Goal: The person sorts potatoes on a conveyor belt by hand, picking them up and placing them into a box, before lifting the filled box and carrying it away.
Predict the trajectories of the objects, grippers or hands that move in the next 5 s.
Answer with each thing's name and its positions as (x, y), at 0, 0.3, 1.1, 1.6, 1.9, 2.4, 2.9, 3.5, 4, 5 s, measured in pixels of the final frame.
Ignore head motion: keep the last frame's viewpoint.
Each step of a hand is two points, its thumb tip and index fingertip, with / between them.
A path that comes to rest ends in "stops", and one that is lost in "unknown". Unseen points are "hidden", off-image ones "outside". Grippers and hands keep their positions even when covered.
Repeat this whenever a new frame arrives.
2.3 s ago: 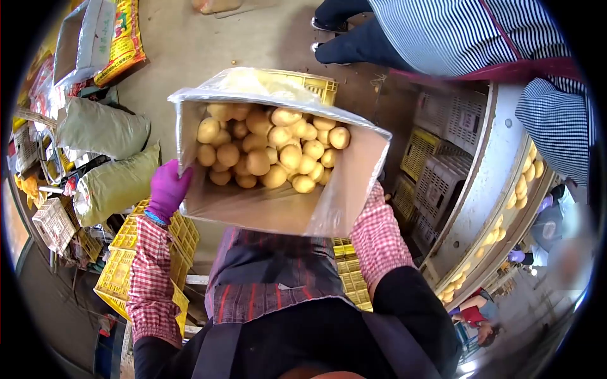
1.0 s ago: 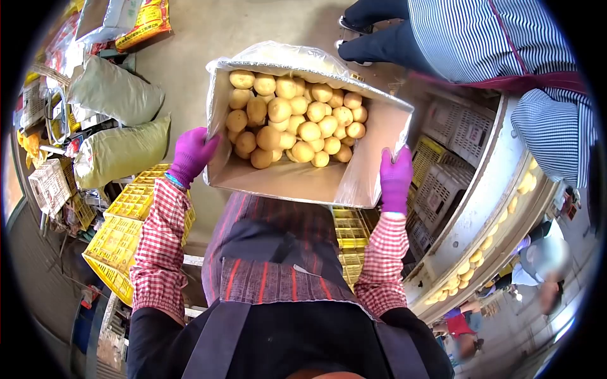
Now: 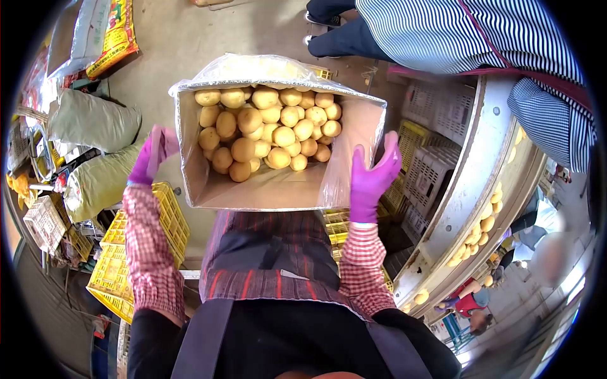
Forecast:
small yellow potato: hidden hidden hidden hidden hidden hidden (305, 176) (294, 163) (273, 163) hidden
left hand: (164, 131)/(176, 137) (174, 116)/(187, 112) (162, 144)/(179, 140) (207, 186)/(192, 171) (207, 183)/(191, 168) (207, 183)/(192, 168) (204, 178)/(188, 166) (204, 163)/(193, 162) (203, 163)/(194, 164) (194, 161)/(182, 161)
right hand: (354, 147)/(386, 134) (358, 141)/(370, 142) (368, 139)/(376, 139) (319, 149)/(335, 124) (289, 134)/(311, 115) (287, 153)/(289, 140) (354, 151)/(375, 135) (291, 164)/(301, 152) (271, 174)/(279, 151) (354, 174)/(363, 175)

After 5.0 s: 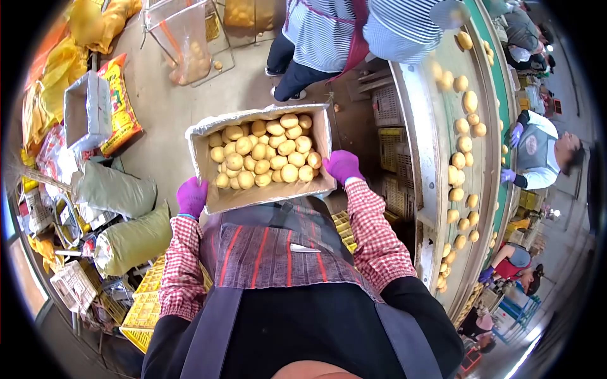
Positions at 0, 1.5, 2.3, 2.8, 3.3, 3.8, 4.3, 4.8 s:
plastic-lined cardboard box of potatoes: (264, 156) hidden hidden (426, 260) stops
left hand: (207, 179)/(199, 184) (453, 189)/(464, 175) (435, 247)/(447, 239) (432, 270)/(437, 267) (429, 239)/(438, 225) (436, 248)/(440, 243) (449, 256)/(455, 248) (423, 295)/(430, 285)
right hand: (322, 160)/(332, 161) (437, 251)/(447, 243) (431, 267)/(442, 263) (429, 276)/(439, 273) (434, 271)/(442, 267) (423, 285)/(428, 281) (420, 300)/(429, 295) (428, 300)/(435, 297)

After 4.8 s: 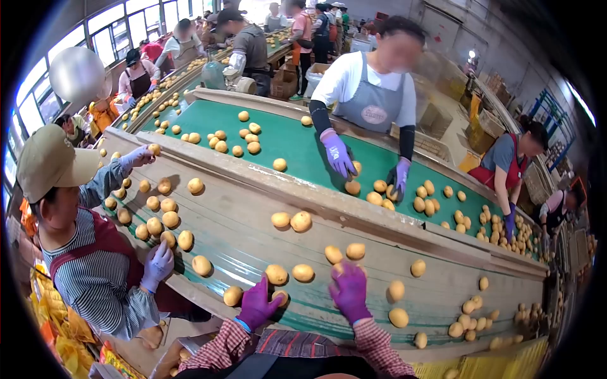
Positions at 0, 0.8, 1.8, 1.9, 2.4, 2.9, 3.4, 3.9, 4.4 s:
large yellow potato: hidden hidden (489, 299) (489, 299) (489, 299) (489, 299) (489, 299) (439, 278) (456, 282)
scuffed round potato: hidden hidden (464, 316) (464, 316) (433, 314) (387, 318) (380, 300) stops
oval yellow potato: hidden hidden (435, 313) (440, 312) (416, 330) hidden hidden hidden hidden
left hand: (283, 297)/(271, 276) (355, 327)/(356, 316) (386, 335)/(391, 314) (386, 337)/(392, 317) (410, 332)/(417, 316) (391, 335)/(397, 317) (394, 337)/(396, 319) (418, 334)/(422, 319) (428, 319)/(424, 303)
right hand: (328, 287)/(331, 271) (387, 315)/(396, 301) (429, 323)/(436, 306) (433, 327)/(440, 311) (425, 322)/(434, 307) (422, 318)/(424, 307) (413, 338)/(415, 323) (435, 275)/(438, 264) (455, 291)/(462, 269)

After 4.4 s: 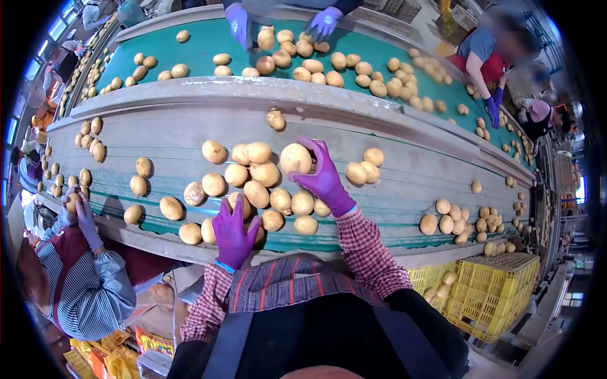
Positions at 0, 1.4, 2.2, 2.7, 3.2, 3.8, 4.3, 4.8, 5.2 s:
large yellow potato: (296, 159) (441, 227) hidden hidden hidden hidden hidden hidden hidden
left hand: (258, 219)/(240, 195) (307, 237)/(279, 222) (439, 260)/(440, 233) (445, 247)/(449, 225) (455, 249)/(458, 228) (463, 243)/(464, 223) (476, 220)/(476, 211) (474, 219)/(472, 204) (490, 231)/(491, 215)
right hand: (289, 176)/(300, 138) (379, 238)/(377, 220) (471, 240)/(482, 229) (471, 232)/(477, 218) (491, 216)/(498, 212) (481, 237)/(485, 223) (492, 223)/(496, 211) (490, 235)/(490, 225) (500, 233)/(503, 222)

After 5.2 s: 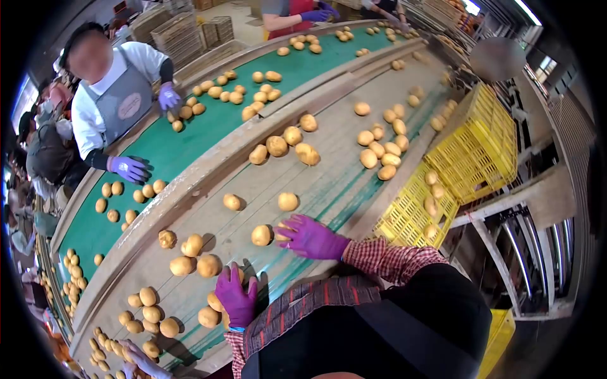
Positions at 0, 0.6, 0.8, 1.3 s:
round yellow potato: (262, 235) (295, 233) (310, 223) (354, 207)
round yellow potato: hidden (357, 165) (349, 182) (351, 180)
left hand: (254, 282)/(232, 265) (309, 259)/(287, 243) (328, 245)/(306, 229) (363, 205)/(343, 193)
right hand: (291, 254)/(277, 237) (355, 175)/(356, 162) (352, 190)/(347, 174) (363, 148)/(358, 133)

